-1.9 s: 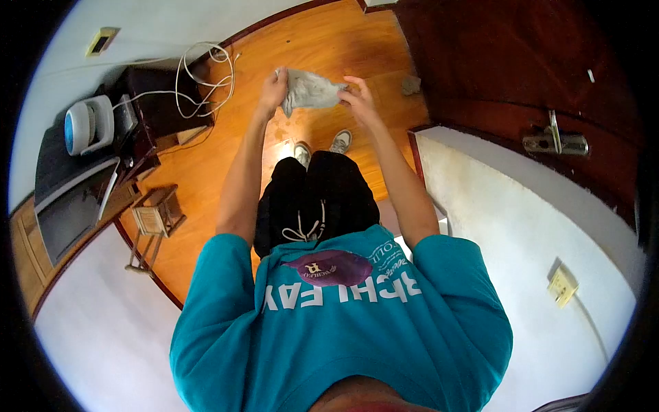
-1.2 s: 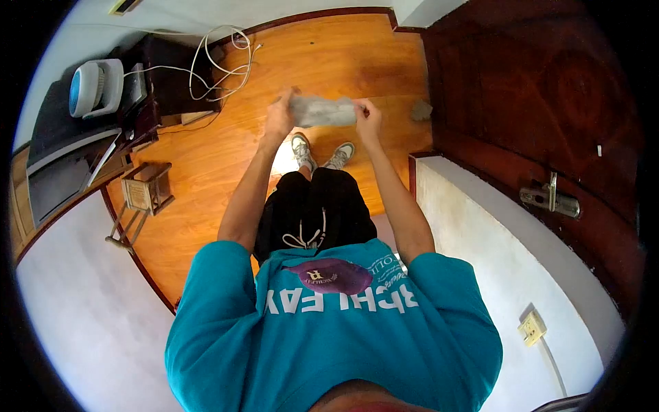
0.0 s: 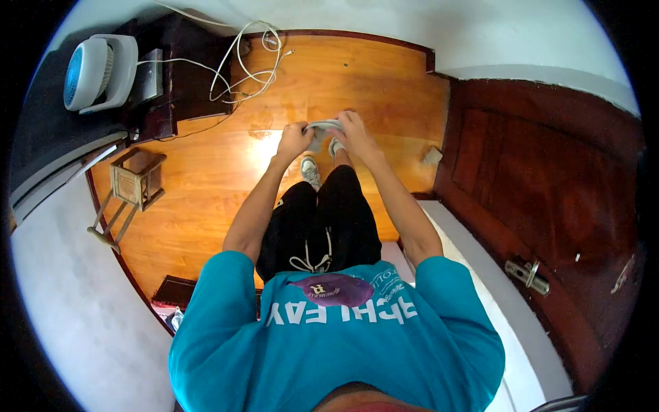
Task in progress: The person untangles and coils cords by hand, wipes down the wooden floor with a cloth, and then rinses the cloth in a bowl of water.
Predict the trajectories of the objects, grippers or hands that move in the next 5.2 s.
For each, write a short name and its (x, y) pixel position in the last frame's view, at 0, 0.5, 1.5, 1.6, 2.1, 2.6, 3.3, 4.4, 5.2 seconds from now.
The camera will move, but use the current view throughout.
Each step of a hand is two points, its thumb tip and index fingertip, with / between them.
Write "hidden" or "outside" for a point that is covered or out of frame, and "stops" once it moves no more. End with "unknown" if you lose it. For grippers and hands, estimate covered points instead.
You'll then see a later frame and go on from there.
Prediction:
light grey cloth: (323, 128) (311, 85) (179, 120) (166, 127) (153, 124) stops
black power cord: (208, 127) (208, 127) (208, 127) (208, 127) (220, 98) (237, 99) (235, 110) (231, 117) (226, 112)
left hand: (312, 130)/(308, 128) (305, 95)/(303, 93) (175, 126)/(175, 125) (164, 133)/(163, 130) (157, 133)/(153, 138) (168, 147)/(162, 149) (146, 119)/(151, 112) (129, 128)/(147, 122) (152, 122)/(160, 122)
right hand: (334, 125)/(340, 119) (314, 115)/(309, 97) (186, 117)/(184, 103) (176, 123)/(173, 111) (178, 109)/(172, 98) (184, 105)/(185, 104) (186, 105)/(190, 102) (204, 100)/(209, 100) (198, 102)/(202, 102)

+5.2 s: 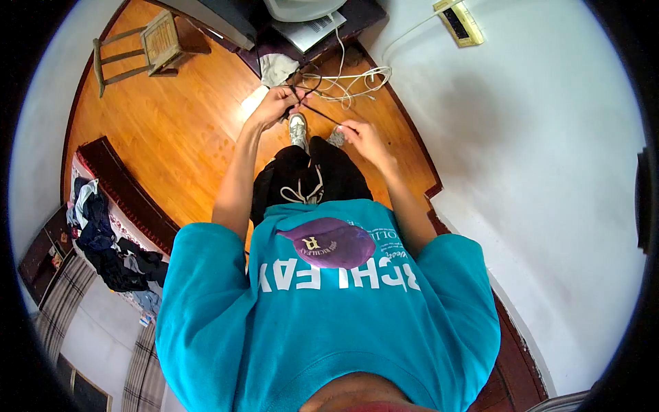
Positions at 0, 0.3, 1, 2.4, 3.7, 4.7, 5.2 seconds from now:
black power cord: (305, 97) (322, 121) (310, 96) (323, 97) (321, 122) (325, 130) (307, 103)
left hand: (300, 93)/(305, 101) (317, 120)/(314, 135) (305, 98)/(309, 103) (307, 106)/(306, 106) (306, 127)/(303, 127) (314, 133)/(308, 140) (299, 111)/(294, 112)
right hand: (343, 130)/(342, 128) (339, 130)/(339, 132) (347, 130)/(343, 135) (341, 114)/(339, 114) (336, 123)/(341, 122) (344, 129)/(343, 130) (329, 132)/(331, 137)

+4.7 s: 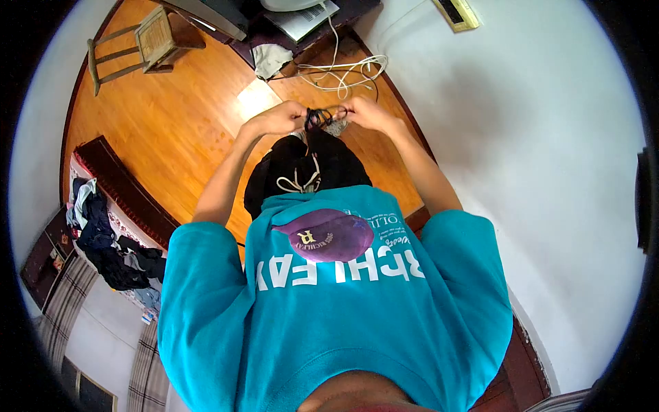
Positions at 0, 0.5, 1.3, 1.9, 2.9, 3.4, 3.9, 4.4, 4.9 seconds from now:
black power cord: (319, 117) (300, 91) (298, 103) (308, 120) (305, 95) (318, 128) (285, 75) (284, 47) (258, 7)
left hand: (308, 120)/(301, 128) (293, 99)/(288, 100) (289, 106)/(285, 111) (298, 125)/(294, 126) (299, 102)/(298, 108) (301, 135)/(296, 140) (285, 80)/(291, 90) (278, 63)/(279, 65) (255, 46)/(256, 27)
right hand: (338, 116)/(337, 117) (323, 119)/(324, 124) (319, 123)/(322, 125) (323, 107)/(328, 105) (322, 107)/(321, 107) (332, 119)/(332, 113) (300, 92)/(299, 82) (284, 64)/(281, 59) (255, 21)/(268, 20)

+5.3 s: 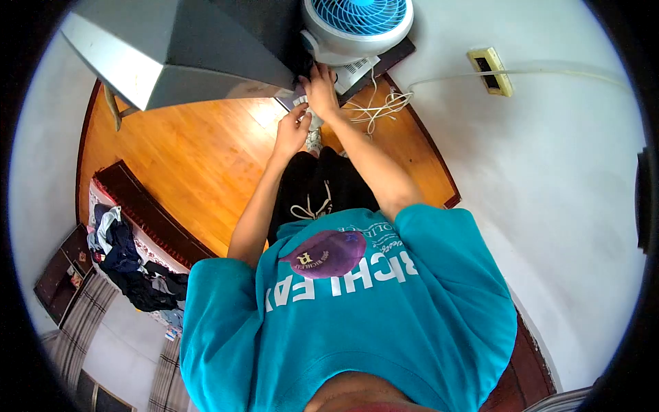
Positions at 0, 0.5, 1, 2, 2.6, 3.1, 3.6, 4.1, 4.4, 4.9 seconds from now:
black power cord: (312, 68) (316, 86) (309, 85) (311, 81) (304, 93) stops
white fan cord with green tag: (373, 96) (373, 96) (373, 96) (373, 96) (373, 96) (369, 81) (360, 92) (349, 100) (390, 104) (407, 128)
left hand: (306, 114)/(305, 105) (325, 99)/(324, 103) (320, 109)/(315, 110) (291, 99)/(290, 88) (302, 109)/(298, 102) (303, 121)/(301, 117) (368, 123)/(365, 120) (366, 88)/(372, 92) (366, 144)/(362, 130) (370, 119)/(368, 123)
right hand: (300, 78)/(307, 61) (335, 83)/(339, 78) (317, 85)/(324, 73) (324, 80)/(330, 74) (320, 97)/(320, 95) (368, 83)/(374, 80) (368, 89)/(366, 87) (380, 132)/(377, 133) (391, 119)/(385, 120) (375, 141)/(374, 129)

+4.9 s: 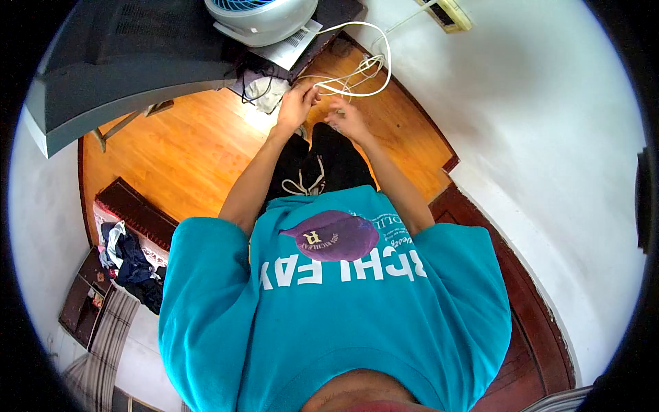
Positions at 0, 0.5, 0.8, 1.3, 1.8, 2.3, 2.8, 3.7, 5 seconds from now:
white fan cord with green tag: (369, 91) (360, 93) (358, 102) (317, 155) (327, 143) (331, 157) (334, 129) (331, 138) (319, 135)
left hand: (316, 89)/(317, 93) (306, 112)/(305, 96) (297, 119)/(297, 111) (295, 136)/(300, 132) (312, 158)/(310, 165) (317, 147)/(316, 141) (329, 145)/(331, 136) (326, 138)/(336, 127) (312, 119)/(319, 119)
right hand: (331, 110)/(329, 98) (343, 88)/(337, 98) (348, 93)/(342, 98) (353, 125)/(354, 124) (348, 106)/(340, 108) (342, 156)/(338, 154) (345, 127)/(343, 124) (335, 138)/(325, 139) (318, 147)/(314, 149)

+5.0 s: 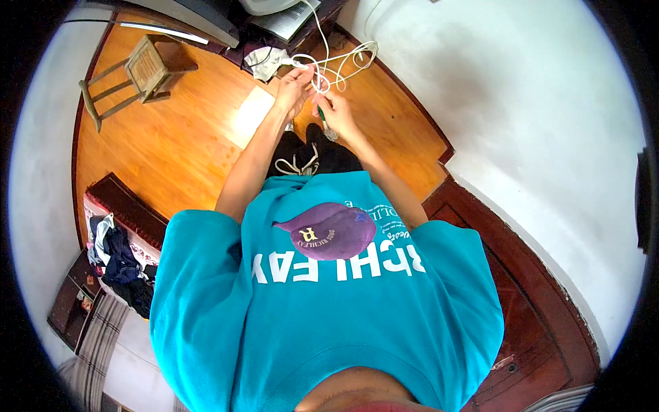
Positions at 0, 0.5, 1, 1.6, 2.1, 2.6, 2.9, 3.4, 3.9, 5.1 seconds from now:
white fan cord with green tag: (317, 81) (310, 84) (316, 79) (309, 78) (316, 79) (314, 75) (319, 89) (327, 83) (311, 70) (311, 56)
left hand: (310, 69)/(316, 70) (307, 74)/(303, 78) (311, 77)/(315, 76) (314, 86)/(312, 86) (313, 77)/(312, 69) (307, 70)/(306, 71) (314, 89)/(316, 85) (324, 85)/(326, 84) (305, 70)/(304, 75) (307, 49)/(298, 53)
right hand: (315, 99)/(312, 102) (318, 102)/(318, 98) (329, 77)/(326, 73) (317, 97)/(319, 97) (333, 81)/(334, 84) (321, 104)/(325, 101) (316, 91)/(315, 89) (328, 81)/(321, 85) (318, 101)/(318, 98) (319, 76)/(315, 73)

